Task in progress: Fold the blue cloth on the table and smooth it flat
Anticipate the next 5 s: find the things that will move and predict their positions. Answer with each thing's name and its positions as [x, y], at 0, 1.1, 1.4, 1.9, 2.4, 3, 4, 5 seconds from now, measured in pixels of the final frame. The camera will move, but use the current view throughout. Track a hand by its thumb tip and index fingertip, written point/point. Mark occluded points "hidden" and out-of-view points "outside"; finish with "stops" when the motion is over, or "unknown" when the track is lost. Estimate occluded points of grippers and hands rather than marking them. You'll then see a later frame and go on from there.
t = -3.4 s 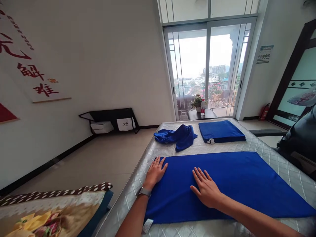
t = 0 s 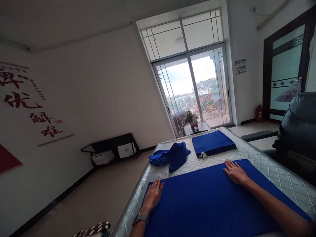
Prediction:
blue rectangular cloth: [215, 197] [209, 200] [209, 202] [209, 201] [209, 200] [210, 200] [208, 202] [208, 204]
right hand: [224, 169]/[225, 162] [240, 166]/[240, 159] [240, 166]/[241, 159] [241, 167]/[240, 159] [241, 166]/[240, 159] [200, 181]/[195, 172] [242, 167]/[241, 160] [203, 178]/[201, 169]

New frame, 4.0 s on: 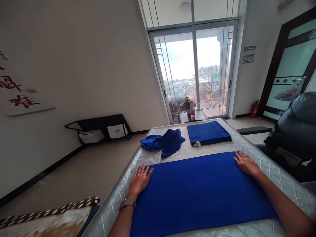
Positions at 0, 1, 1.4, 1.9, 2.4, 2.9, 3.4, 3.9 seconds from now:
left hand: [151, 171]/[148, 165] [192, 169]/[191, 161] [196, 170]/[193, 162] [153, 173]/[150, 166] [149, 172]/[145, 167] [194, 183]/[191, 171] [197, 185]/[192, 173] [137, 213]/[135, 195]
right hand: [235, 159]/[236, 152] [197, 167]/[195, 158] [195, 170]/[194, 161] [236, 160]/[236, 153] [239, 159]/[239, 153] [197, 181]/[195, 170] [196, 185]/[195, 172] [248, 186]/[246, 172]

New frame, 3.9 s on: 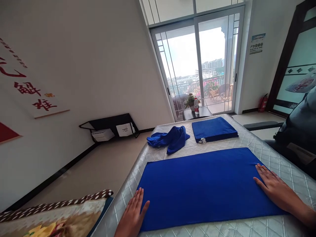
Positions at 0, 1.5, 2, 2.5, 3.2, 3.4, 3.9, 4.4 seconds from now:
left hand: [146, 204]/[144, 188] [203, 212]/[199, 189] unknown
right hand: [255, 182]/[253, 167] [209, 200]/[207, 183] [273, 204]/[265, 186] unknown

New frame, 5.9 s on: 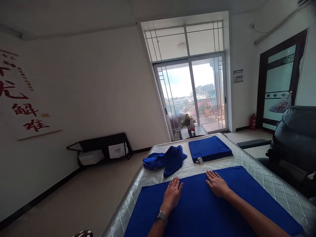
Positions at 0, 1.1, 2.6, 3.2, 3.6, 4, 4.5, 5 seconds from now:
left hand: [180, 187]/[181, 179] [152, 188]/[147, 184] [190, 185]/[188, 177] [150, 192]/[147, 185] [149, 191]/[147, 185] [161, 189]/[160, 181] [204, 204]/[198, 191] [170, 217]/[167, 202]
right hand: [205, 181]/[204, 172] [235, 171]/[236, 165] [205, 182]/[205, 173] [236, 173]/[238, 166] [236, 172]/[238, 166] [228, 177]/[226, 168] [199, 204]/[197, 190] [233, 199]/[231, 185]

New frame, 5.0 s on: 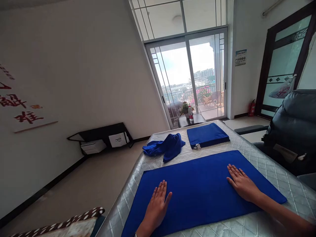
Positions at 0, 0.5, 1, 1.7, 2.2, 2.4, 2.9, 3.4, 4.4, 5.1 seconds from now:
left hand: [170, 196]/[167, 183] [143, 209]/[140, 195] unknown
right hand: [228, 180]/[227, 168] [249, 180]/[247, 167] [237, 181]/[235, 168] [202, 200]/[200, 184] [258, 192]/[256, 175] [258, 192]/[255, 175] [209, 180]/[208, 168] [196, 186]/[191, 175] [232, 169]/[231, 161] [193, 169]/[192, 162]

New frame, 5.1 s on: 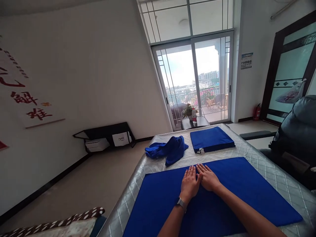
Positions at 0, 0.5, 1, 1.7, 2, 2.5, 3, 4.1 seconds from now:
left hand: [200, 175]/[195, 168] [164, 177]/[161, 171] [153, 179]/[148, 173] [154, 178]/[148, 173] [159, 172]/[153, 169] [200, 174]/[196, 166] [162, 177]/[161, 171] [158, 175]/[156, 170]
right hand: [197, 176]/[195, 167] [227, 166]/[227, 159] [238, 164]/[238, 157] [239, 164]/[238, 157] [228, 164]/[226, 158] [197, 178]/[193, 168] [228, 165]/[228, 158] [231, 163]/[229, 157]

